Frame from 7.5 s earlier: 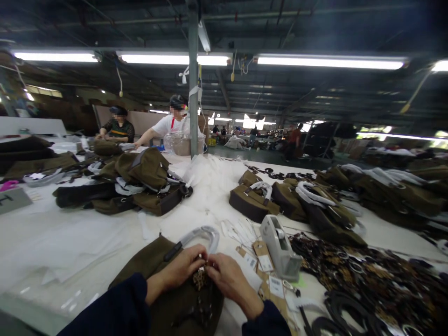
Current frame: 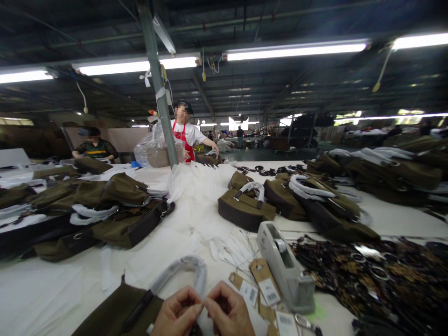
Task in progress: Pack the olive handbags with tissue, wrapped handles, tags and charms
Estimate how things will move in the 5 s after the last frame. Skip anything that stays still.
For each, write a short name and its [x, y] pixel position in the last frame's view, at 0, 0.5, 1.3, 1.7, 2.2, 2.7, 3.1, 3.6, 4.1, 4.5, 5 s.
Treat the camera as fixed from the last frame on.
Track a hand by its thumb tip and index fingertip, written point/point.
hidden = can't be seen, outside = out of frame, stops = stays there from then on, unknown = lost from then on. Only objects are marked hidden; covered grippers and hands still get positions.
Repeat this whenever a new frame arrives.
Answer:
olive handbag with white-wrapped handles: [133, 317] [133, 317] [133, 317] [133, 317] [133, 317] outside outside outside outside outside outside
leopard-print charm with braided cord: [197, 329] outside outside outside outside outside outside outside outside outside outside
left hand: [205, 301]/[200, 312] [207, 304]/[200, 312] [203, 299]/[198, 309] [201, 301]/[197, 310] [177, 311]/[180, 298] outside outside outside outside outside outside
right hand: [205, 298]/[211, 308] [205, 298]/[210, 309] [203, 296]/[207, 308] [200, 298]/[203, 312] [205, 324]/[200, 328] outside outside outside outside outside [229, 311]/[228, 289]

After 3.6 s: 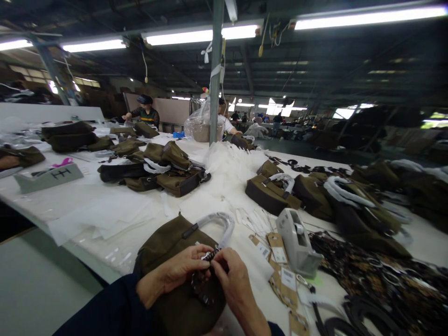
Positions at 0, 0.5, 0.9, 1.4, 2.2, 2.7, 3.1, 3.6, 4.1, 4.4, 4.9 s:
olive handbag with white-wrapped handles: [182, 269] [182, 268] [182, 266] [187, 276] stops
leopard-print charm with braided cord: [206, 264] [205, 264] [210, 262] [211, 265] [209, 262] [213, 257] [217, 255] [216, 254] [218, 263] [210, 270] [207, 268]
white tissue sheet: [260, 278] [260, 278] [260, 278] [260, 278] [254, 302] [267, 276] [224, 314] [193, 302] [198, 278] [201, 281] [193, 280]
left hand: [211, 266]/[215, 253] [211, 252]/[215, 256] [214, 257]/[216, 258] [214, 259]/[214, 259] [210, 257]/[214, 258] [217, 252]/[217, 252] [224, 251]/[222, 252] [224, 251]/[222, 252] [222, 263]/[220, 263] [217, 270]/[215, 268] [210, 268]/[214, 262]
right hand: [216, 264]/[215, 267] [209, 273]/[204, 275] [205, 278]/[201, 277] [250, 252]/[252, 240] [253, 292]/[249, 282] [290, 256]/[287, 260] [262, 299]/[261, 286] [227, 278]/[227, 284] [233, 259]/[231, 268] [230, 269]/[231, 271] [219, 289]/[221, 283]

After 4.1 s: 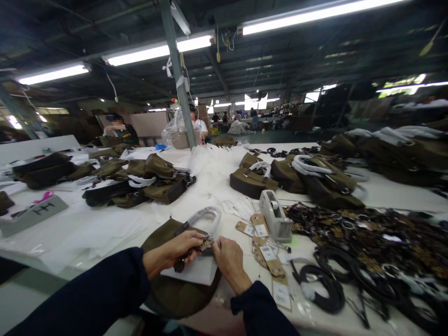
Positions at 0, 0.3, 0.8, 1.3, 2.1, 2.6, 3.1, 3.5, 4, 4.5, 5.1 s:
leopard-print charm with braided cord: [202, 245] [197, 253] [197, 254] [198, 255] [205, 253] [206, 251] [204, 254] [204, 255] [203, 253] stops
white tissue sheet: [196, 269] [193, 269] [188, 270] [179, 283] [181, 293] [175, 280] [176, 273] [178, 267] [177, 262] [176, 262] [171, 264]
left hand: [205, 244]/[205, 246] [202, 251]/[203, 251] [199, 253]/[203, 248] [201, 255]/[205, 248] [205, 255]/[209, 248] [206, 265]/[209, 249] [195, 265]/[207, 249] [188, 264]/[202, 251] [191, 260]/[201, 253] [189, 262]/[200, 248] [198, 263]/[201, 254]
right hand: [218, 241]/[217, 249] [214, 248]/[215, 249] [207, 266]/[209, 261] outside [216, 252]/[215, 254] [217, 251]/[216, 254] [202, 240]/[207, 239] [208, 239]/[208, 240] [207, 241]/[204, 240] [201, 248]/[203, 250] [215, 265]/[204, 261]

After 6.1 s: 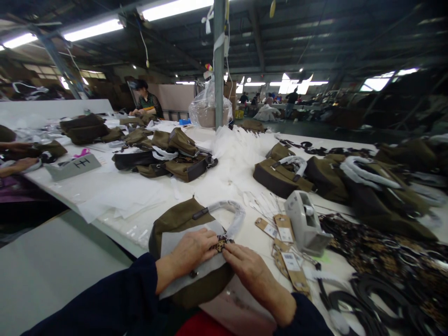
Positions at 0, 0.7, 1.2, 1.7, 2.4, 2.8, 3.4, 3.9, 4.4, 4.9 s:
white tissue sheet: [193, 257] [191, 262] [196, 253] [196, 247] [193, 250] [191, 249] [187, 252] [191, 251] stops
left hand: [217, 251]/[217, 249] [216, 251]/[216, 256] [196, 268]/[209, 255] [177, 242]/[194, 239] [207, 260]/[219, 251] [207, 260]/[219, 250] [209, 253]/[219, 246] [214, 247]/[215, 252] [213, 243]/[219, 244] [218, 254]/[222, 251]
right hand: [231, 262]/[221, 254] [228, 252]/[225, 254] [218, 244]/[220, 248] [220, 244]/[220, 245] [218, 242]/[221, 241] [213, 233]/[213, 234] [220, 250]/[220, 252] [224, 261]/[217, 250] [221, 270]/[215, 248] [232, 261]/[224, 247]

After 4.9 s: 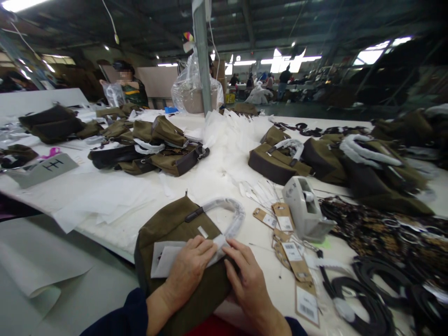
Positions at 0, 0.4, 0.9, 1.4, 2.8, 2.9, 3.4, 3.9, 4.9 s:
white tissue sheet: [186, 256] [184, 259] [184, 259] [184, 255] [182, 260] [183, 260] [182, 260] [181, 262] [178, 262]
left hand: [214, 256]/[218, 252] [211, 257]/[218, 255] [209, 254]/[216, 254] [208, 239]/[210, 244] [210, 248]/[214, 252] [210, 249]/[215, 252] [214, 258]/[219, 258] [211, 264]/[219, 254] [209, 264]/[215, 258]
right hand: [230, 263]/[220, 249] [227, 268]/[215, 252] [227, 266]/[218, 254] [225, 265]/[212, 249] [216, 267]/[206, 252] [217, 270]/[208, 254] [229, 269]/[217, 257] [226, 267]/[217, 249] [322, 214]/[319, 218]

